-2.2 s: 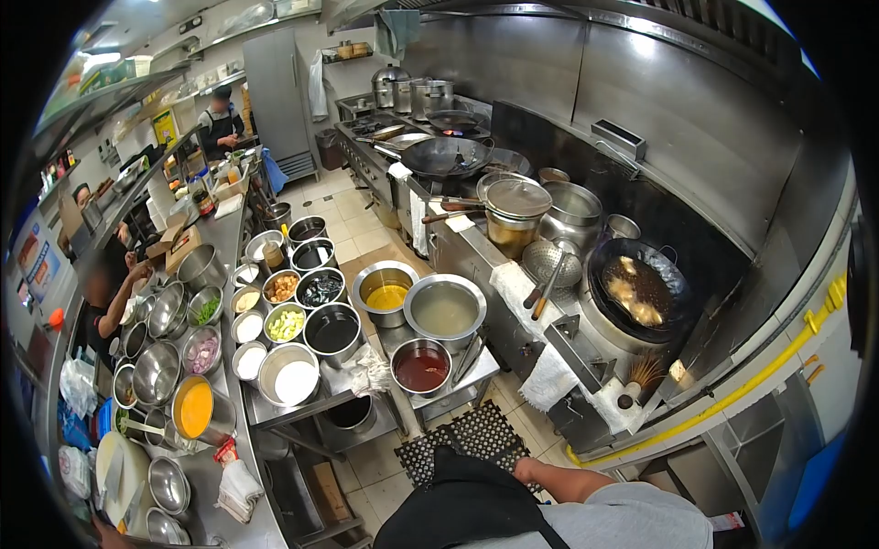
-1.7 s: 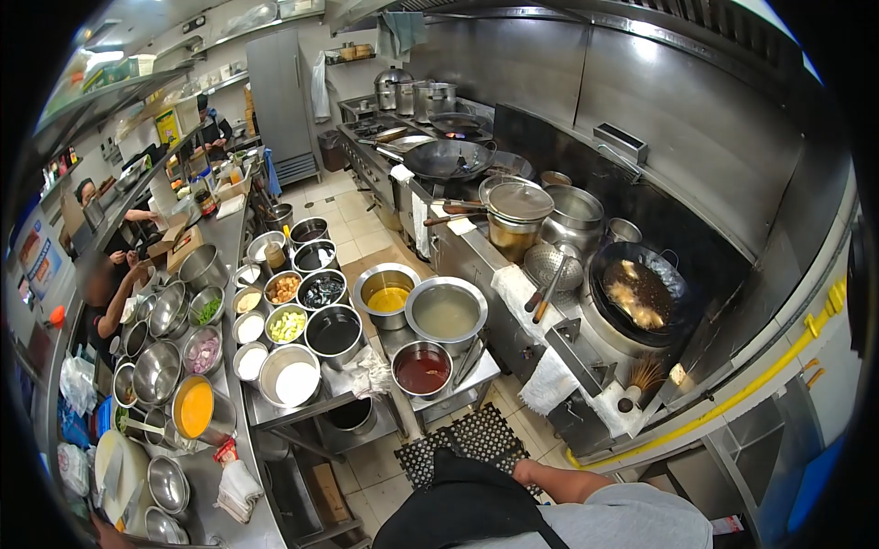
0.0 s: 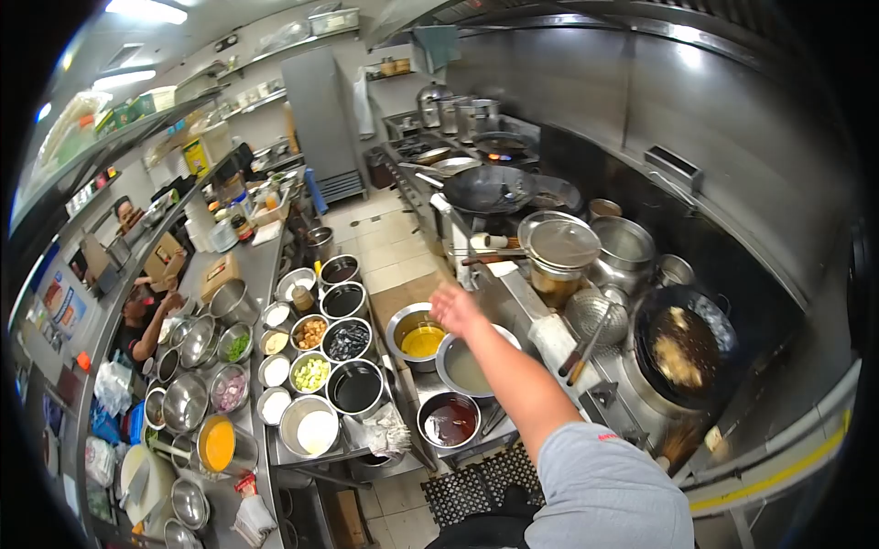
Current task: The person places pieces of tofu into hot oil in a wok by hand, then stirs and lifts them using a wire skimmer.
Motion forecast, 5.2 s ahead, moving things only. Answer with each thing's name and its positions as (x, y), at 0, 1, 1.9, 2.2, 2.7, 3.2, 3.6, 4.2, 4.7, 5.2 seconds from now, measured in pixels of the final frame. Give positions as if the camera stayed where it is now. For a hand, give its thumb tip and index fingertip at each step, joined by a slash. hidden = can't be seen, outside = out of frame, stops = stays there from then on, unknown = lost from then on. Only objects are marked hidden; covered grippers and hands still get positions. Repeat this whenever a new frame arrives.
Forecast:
wire mesh skimmer: (564, 243) (644, 259) (689, 336) (690, 327) (692, 328) (683, 327) (688, 321) (714, 357) (698, 322) (688, 309)
batch of tofu pieces: (676, 353) (676, 353) (673, 327) (675, 323) (682, 339) (672, 330) (677, 328) (693, 330) (694, 310) (673, 322)
left hand: (233, 542)/(201, 548) (558, 390)/(562, 371) (544, 386)/(546, 375) (542, 402)/(543, 391) (570, 402)/(572, 391) (522, 431)/(557, 406) (559, 416)/(564, 402) (552, 425)/(558, 417) (553, 427)/(560, 419) (566, 424)/(571, 420)
right hand: (450, 273)/(440, 278) (668, 340)/(665, 334) (693, 382)/(694, 384) (699, 391)/(697, 388) (712, 408)/(714, 399) (701, 408)/(701, 402) (704, 402)/(705, 391) (700, 408)/(698, 407) (699, 373)/(699, 372) (708, 393)/(707, 383)

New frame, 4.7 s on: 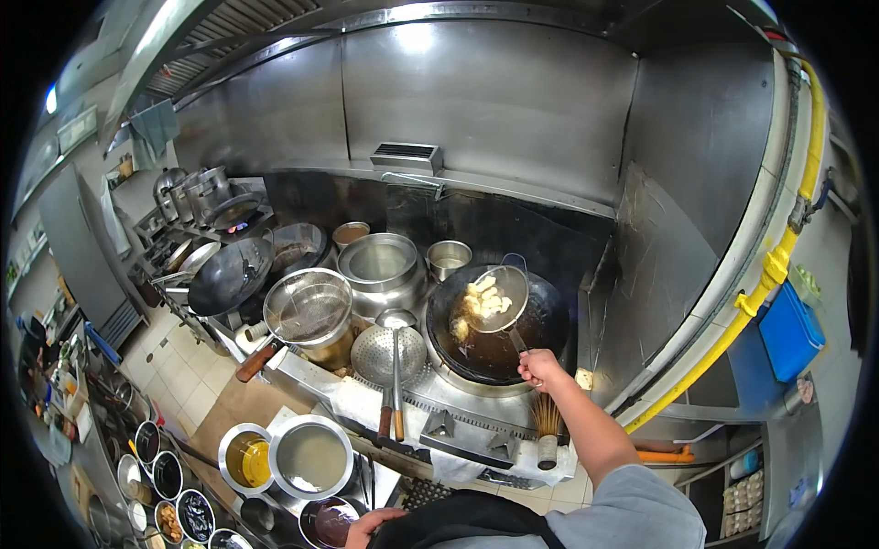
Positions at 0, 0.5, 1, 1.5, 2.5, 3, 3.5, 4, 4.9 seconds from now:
wire mesh skimmer: (496, 299) (476, 297) (522, 296) (549, 294) (495, 297) (500, 288) (541, 311) (500, 322) (496, 316)
batch of tofu pieces: (482, 299) (464, 331) (483, 326) (483, 326) (478, 324) (477, 326) (477, 326) (476, 313) (494, 310)
left hand: (399, 529)/(401, 514) (409, 518)/(413, 507) (406, 514)/(412, 504) (409, 517)/(415, 505) (406, 517)/(412, 503) (404, 517)/(410, 504) (403, 518)/(415, 503) (399, 522)/(407, 500) (407, 529)/(416, 503)
right hand: (524, 360)/(523, 359) (545, 379)/(539, 368) (573, 382)/(569, 371) (580, 371)/(579, 359) (547, 371)/(540, 362) (560, 351)/(555, 345) (571, 377)/(568, 379) (536, 380)/(534, 382) (538, 379)/(538, 382)

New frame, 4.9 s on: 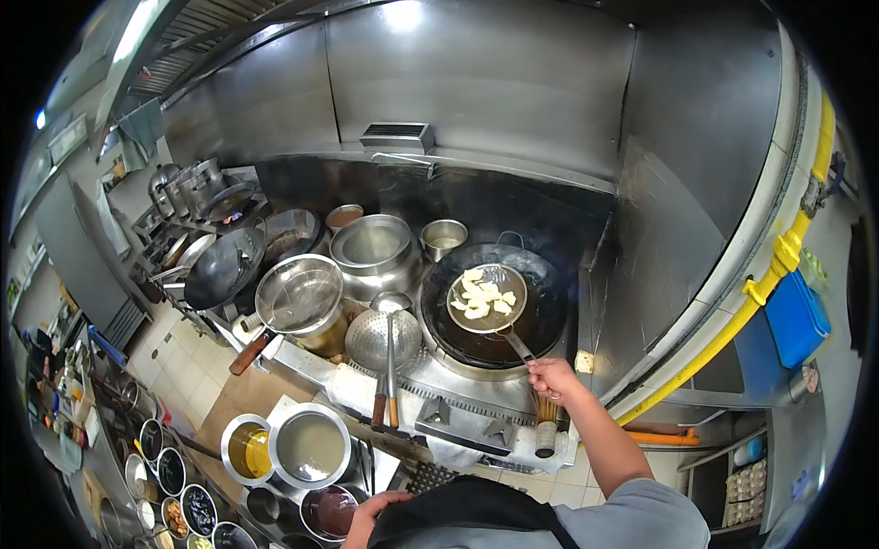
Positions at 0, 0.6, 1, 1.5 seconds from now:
wire mesh skimmer: (488, 299) (515, 272) (513, 316) (495, 285)
right hand: (532, 366)/(532, 368) (563, 356)/(558, 346) (546, 379)/(543, 379) (514, 344)/(515, 347)

